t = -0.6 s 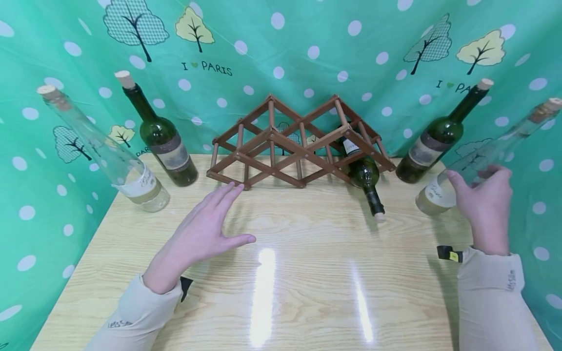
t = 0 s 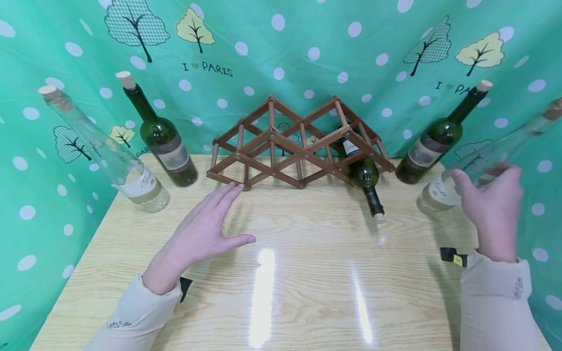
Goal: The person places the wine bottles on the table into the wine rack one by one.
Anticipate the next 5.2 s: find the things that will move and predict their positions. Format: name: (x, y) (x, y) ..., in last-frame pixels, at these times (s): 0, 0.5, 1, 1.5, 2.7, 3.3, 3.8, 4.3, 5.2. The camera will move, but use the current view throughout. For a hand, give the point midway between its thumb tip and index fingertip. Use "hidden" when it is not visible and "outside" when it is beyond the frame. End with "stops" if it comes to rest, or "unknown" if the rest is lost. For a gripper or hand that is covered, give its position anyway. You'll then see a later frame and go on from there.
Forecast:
clear glass wine bottle with white label: (481, 166) (483, 163) (481, 162) (466, 162) (411, 169) (374, 180) (350, 188) (332, 196) (318, 203)
left hand: (244, 212) (244, 211) (243, 209) (244, 205) (251, 205) (265, 209) (275, 211) (282, 214) (284, 215)
right hand: (478, 167) (486, 159) (494, 156) (484, 155) (401, 169) (362, 181) (338, 191) (318, 199) (305, 209)

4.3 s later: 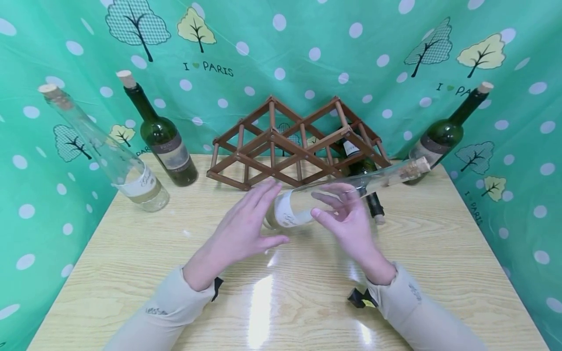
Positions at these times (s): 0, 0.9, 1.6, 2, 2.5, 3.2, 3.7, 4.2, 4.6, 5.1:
clear glass wine bottle with white label: (332, 197) (318, 204) (312, 203) (307, 203) (295, 201) (285, 201) (284, 205) (284, 211) (284, 215) (284, 222)
left hand: (282, 214) (284, 216) (279, 215) (275, 214) (266, 211) (257, 210) (252, 212) (252, 215) (253, 218) (255, 223)
right hand: (318, 200) (305, 209) (301, 209) (301, 211) (301, 224) (309, 235) (314, 231) (319, 219) (316, 217) (311, 221)

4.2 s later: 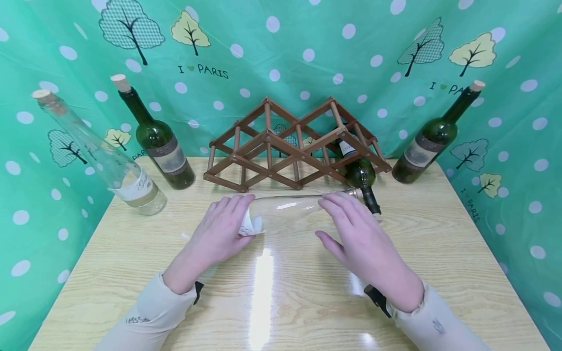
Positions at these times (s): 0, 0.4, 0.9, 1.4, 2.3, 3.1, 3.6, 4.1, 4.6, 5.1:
clear glass wine bottle with white label: (281, 212) (281, 216) (282, 223) (285, 228) (291, 232) (306, 227) (315, 223) (325, 216) (335, 211) (346, 205)
left hand: (249, 216) (250, 219) (252, 224) (256, 231) (260, 236) (255, 230) (249, 220) (244, 217) (241, 217) (236, 218)
right hand: (316, 218) (313, 217) (308, 221) (310, 220) (319, 226) (334, 226) (345, 225) (358, 223) (368, 219) (381, 217)

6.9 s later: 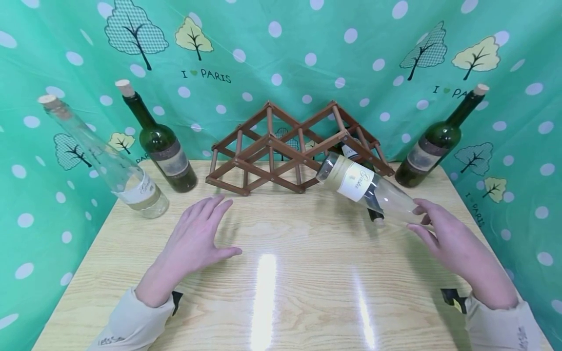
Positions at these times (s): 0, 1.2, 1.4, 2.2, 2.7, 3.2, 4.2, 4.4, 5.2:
clear glass wine bottle with white label: (376, 193) (374, 187) (371, 185) (359, 187) (354, 188) (350, 186) (342, 174) (341, 171) (338, 165)
right hand: (412, 214) (409, 214) (405, 216) (379, 219) (373, 217) (365, 215) (350, 200) (348, 197) (345, 188)

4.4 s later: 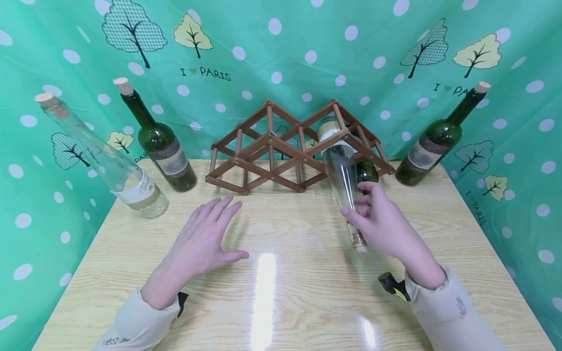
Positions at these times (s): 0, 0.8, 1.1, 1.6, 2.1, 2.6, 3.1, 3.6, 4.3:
clear glass wine bottle with white label: (342, 170) (339, 164) (338, 162) (337, 157) stops
right hand: (350, 196) (346, 186) (346, 183) (344, 177) (343, 173) (343, 173) (367, 165) (420, 148) (446, 138)

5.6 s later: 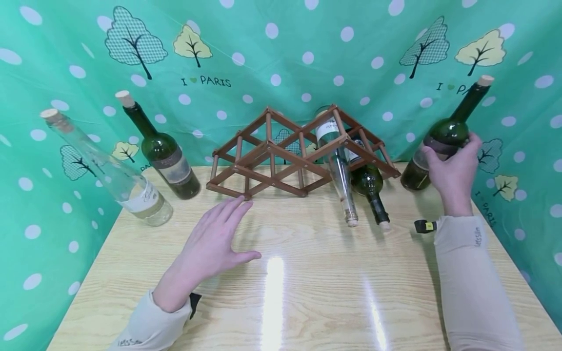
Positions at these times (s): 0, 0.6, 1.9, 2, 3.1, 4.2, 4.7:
dark green wine bottle with cork: (444, 139) (450, 128) (417, 133) (410, 136) (363, 167) (330, 197) (316, 213)
left hand: (251, 230) (249, 227) (244, 210) (244, 207) (245, 195) (272, 210) (279, 215)
right hand: (449, 136) (453, 124) (423, 133) (416, 135) (360, 165) (316, 198) (302, 213)

